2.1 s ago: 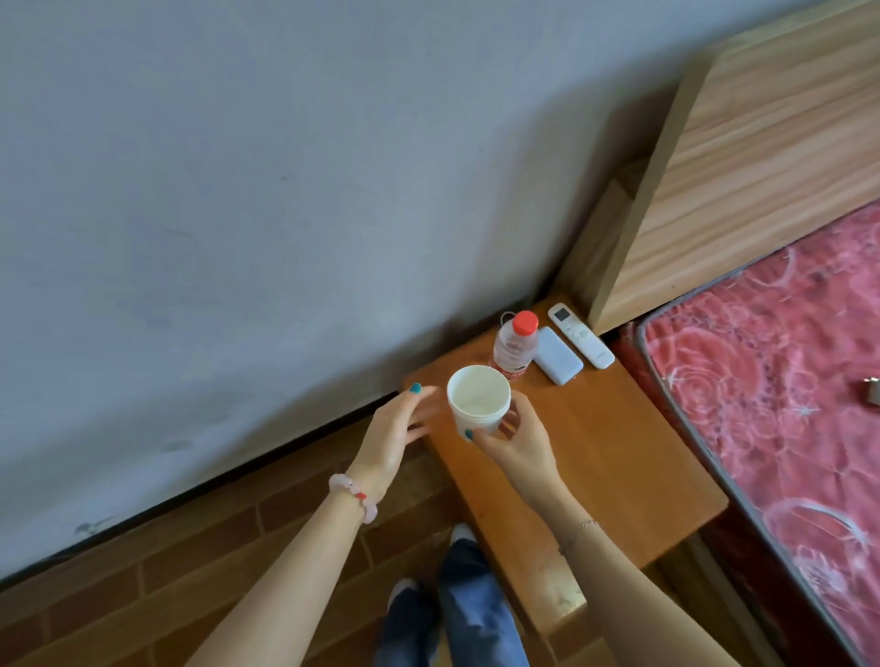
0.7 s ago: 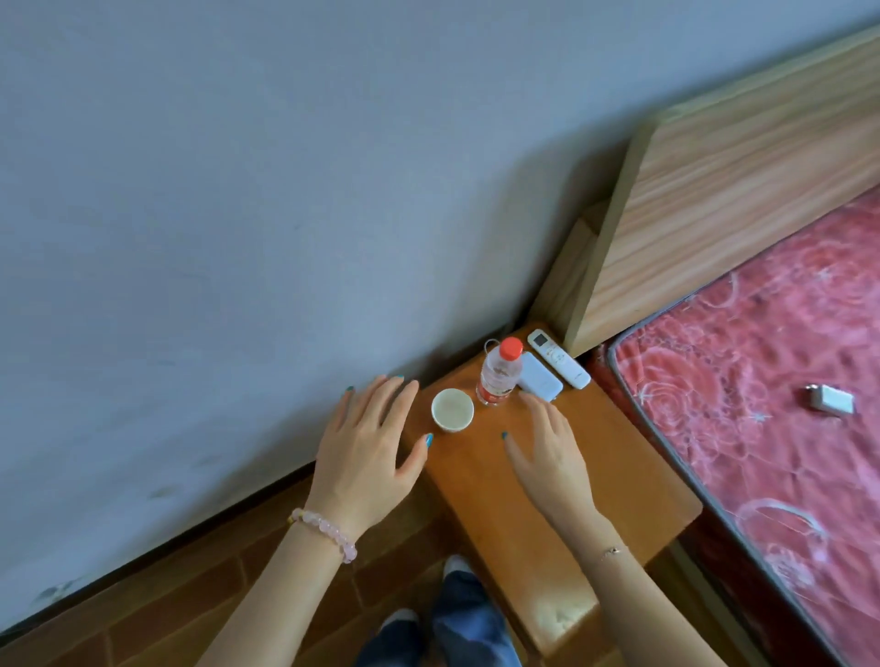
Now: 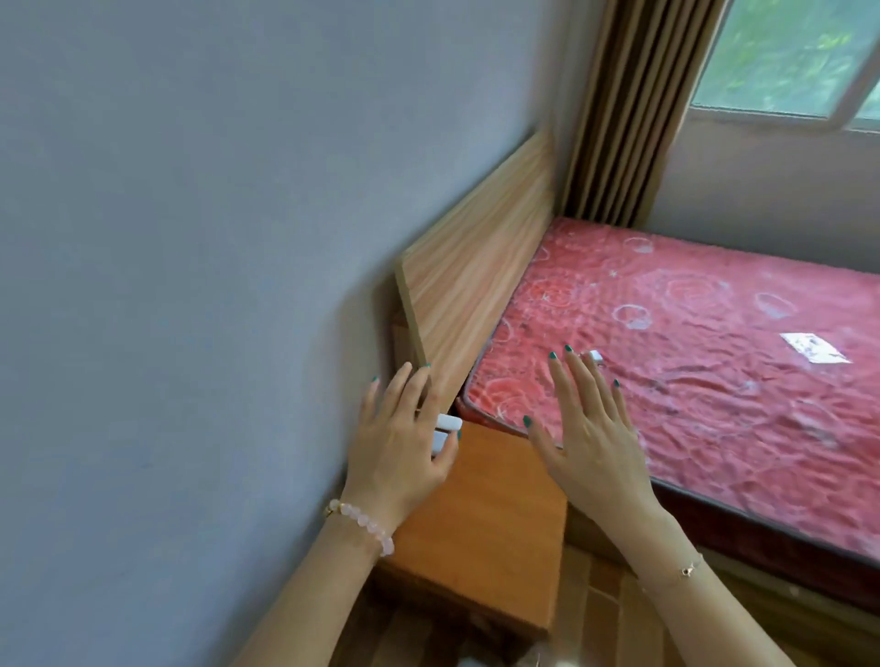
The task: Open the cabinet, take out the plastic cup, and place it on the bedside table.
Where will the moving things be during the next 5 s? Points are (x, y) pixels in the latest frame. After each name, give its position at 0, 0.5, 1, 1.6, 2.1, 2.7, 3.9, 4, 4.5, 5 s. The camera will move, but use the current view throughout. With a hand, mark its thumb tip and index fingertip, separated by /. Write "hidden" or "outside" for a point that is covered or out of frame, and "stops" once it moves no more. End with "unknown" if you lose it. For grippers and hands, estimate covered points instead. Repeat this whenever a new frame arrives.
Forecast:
left hand: (452, 429)/(440, 378) (715, 496)/(698, 424) unknown
right hand: (531, 415)/(554, 353) (856, 553)/outside unknown

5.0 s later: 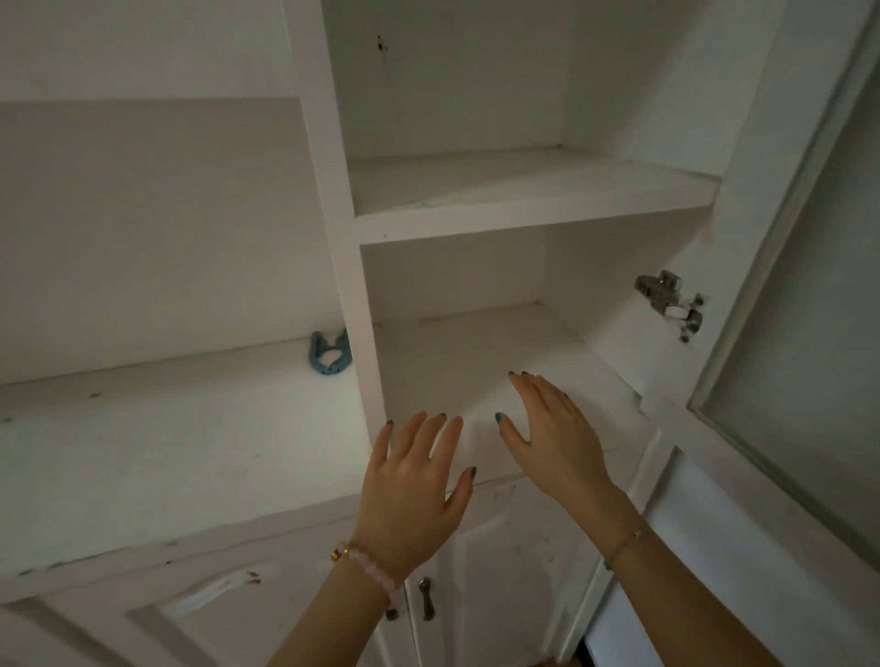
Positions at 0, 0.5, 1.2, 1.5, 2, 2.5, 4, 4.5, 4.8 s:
stack of clear plastic cups: hidden hidden (403, 317) (415, 318) (473, 379) (497, 508) hidden hidden hidden
left hand: (469, 467)/(453, 429) (482, 451)/(453, 418) (461, 462)/(425, 444) (460, 474)/(424, 449) (458, 484)/(431, 442) (411, 518)/(434, 493) unknown
right hand: (499, 414)/(515, 373) (433, 342)/(449, 310) (394, 334)/(409, 315) (406, 335)/(419, 322) (467, 412)/(473, 385) (490, 560)/(497, 498) unknown

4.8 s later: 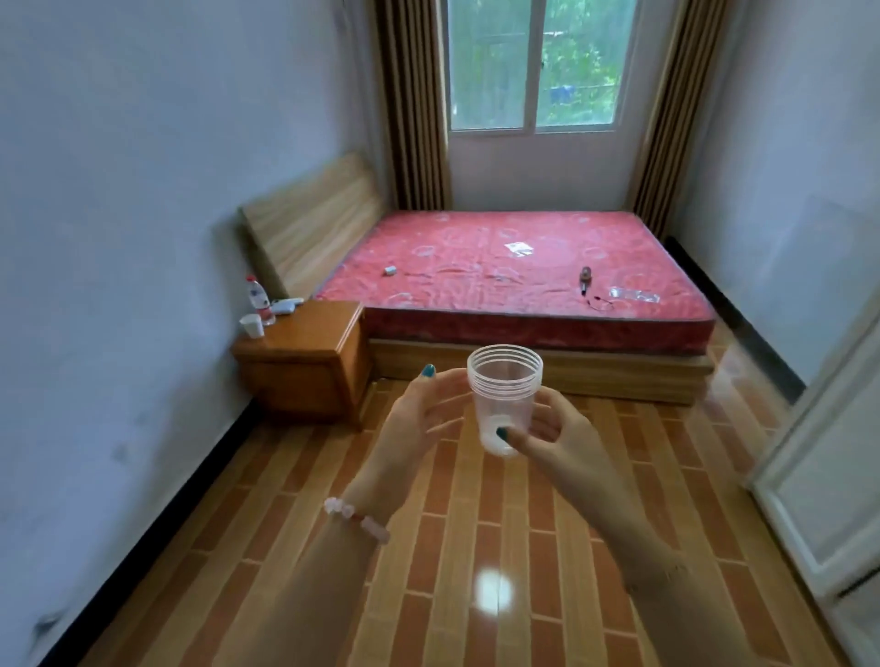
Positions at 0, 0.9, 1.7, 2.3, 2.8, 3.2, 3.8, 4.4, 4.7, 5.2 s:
stack of clear plastic cups: (505, 397) (318, 285) (256, 257) (231, 256) (252, 271) (263, 290) (266, 311) stops
left hand: (428, 367)/(477, 372) (271, 276)/(295, 274) (220, 251)/(239, 254) (200, 245)/(217, 253) (214, 263)/(216, 266) (218, 271)/(211, 272) (226, 286)/(219, 287) (229, 259)/(223, 259) (224, 218)/(221, 215) (240, 190)/(242, 184)
right hand: (495, 429)/(514, 385) (320, 303)/(322, 285) (261, 272)/(261, 258) (230, 268)/(235, 259) (250, 279)/(257, 275) (261, 297)/(269, 293) (263, 318)/(269, 312) (279, 281)/(282, 272) (258, 221)/(266, 215) (265, 191)/(279, 180)

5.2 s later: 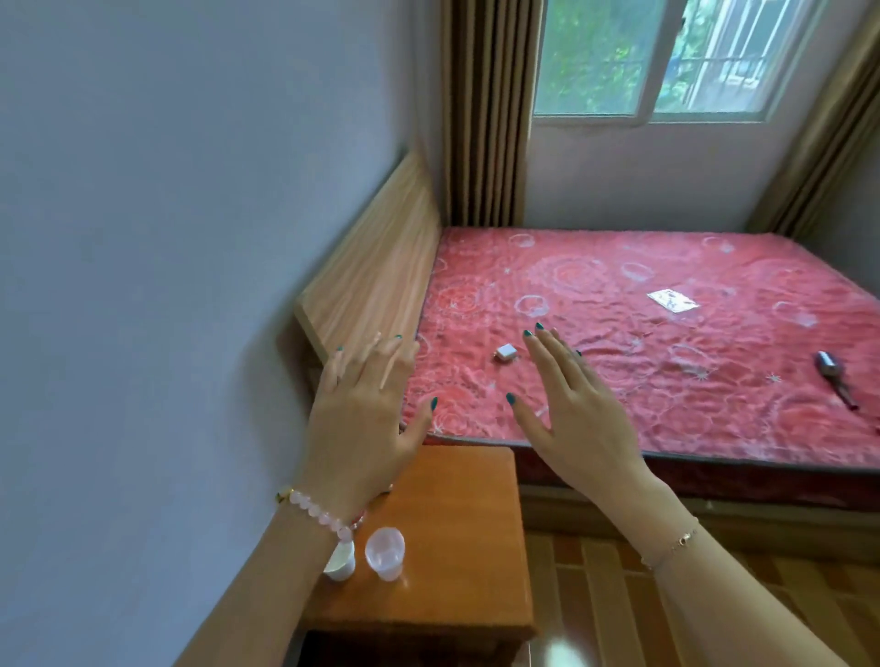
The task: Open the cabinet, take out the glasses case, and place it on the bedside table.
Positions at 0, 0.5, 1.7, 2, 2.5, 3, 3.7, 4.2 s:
left hand: (426, 393)/(411, 349) (720, 448)/(693, 382) unknown
right hand: (510, 391)/(527, 334) outside unknown

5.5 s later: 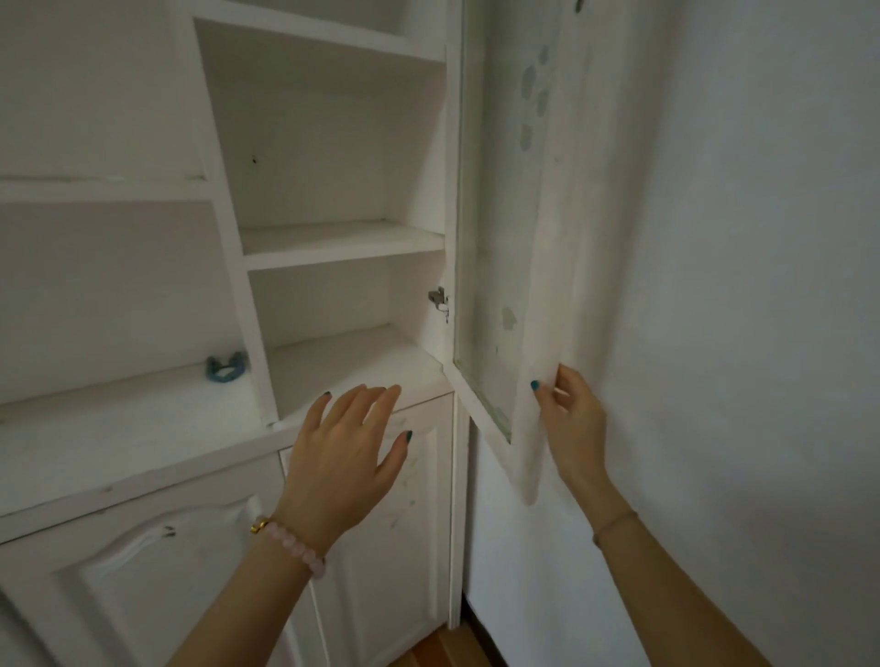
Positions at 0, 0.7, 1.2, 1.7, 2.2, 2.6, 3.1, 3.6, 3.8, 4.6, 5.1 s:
white glass cabinet door with cartoon stickers: (506, 206) (328, 138) (296, 158) (292, 160) (295, 148) (308, 157) (311, 172) (264, 193) stops
left hand: (401, 431)/(389, 402) (199, 404)/(199, 376) (166, 389)/(169, 364) (188, 385)/(193, 362) (259, 378)/(258, 351) (218, 375)/(212, 350) (177, 381)/(168, 354) (119, 375)/(115, 342) (89, 388)/(89, 357) outside outside
right hand: (537, 384)/(542, 368) (293, 365)/(328, 319) (272, 352)/(282, 301) (280, 343)/(275, 294) (268, 259)/(248, 211) (247, 285)/(244, 207) (251, 298)/(244, 211) (217, 309)/(225, 273) (194, 350)/(205, 317) (80, 500)/(115, 448) outside

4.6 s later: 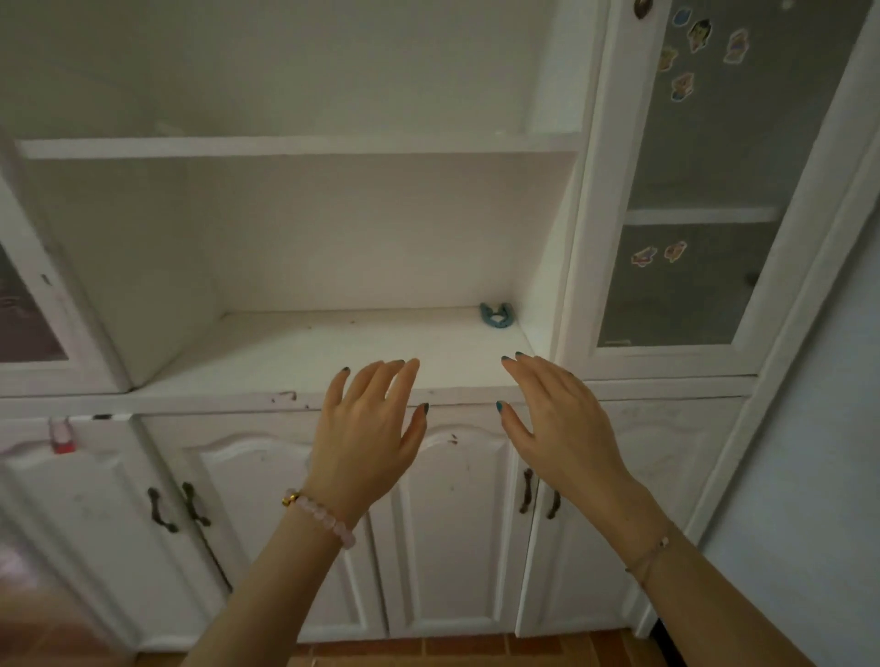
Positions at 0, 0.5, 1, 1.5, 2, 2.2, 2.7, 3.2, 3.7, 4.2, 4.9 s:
white glass cabinet door with red and yellow stickers: (34, 303) (34, 303) (34, 303) (34, 303) (34, 303) (34, 303) (34, 303) outside outside hidden hidden
left hand: (419, 404)/(407, 371) (218, 615)/(195, 541) outside outside outside outside outside outside outside outside outside
right hand: (502, 401)/(508, 367) (363, 538)/(368, 467) (32, 593)/(66, 499) outside outside outside outside outside outside outside outside

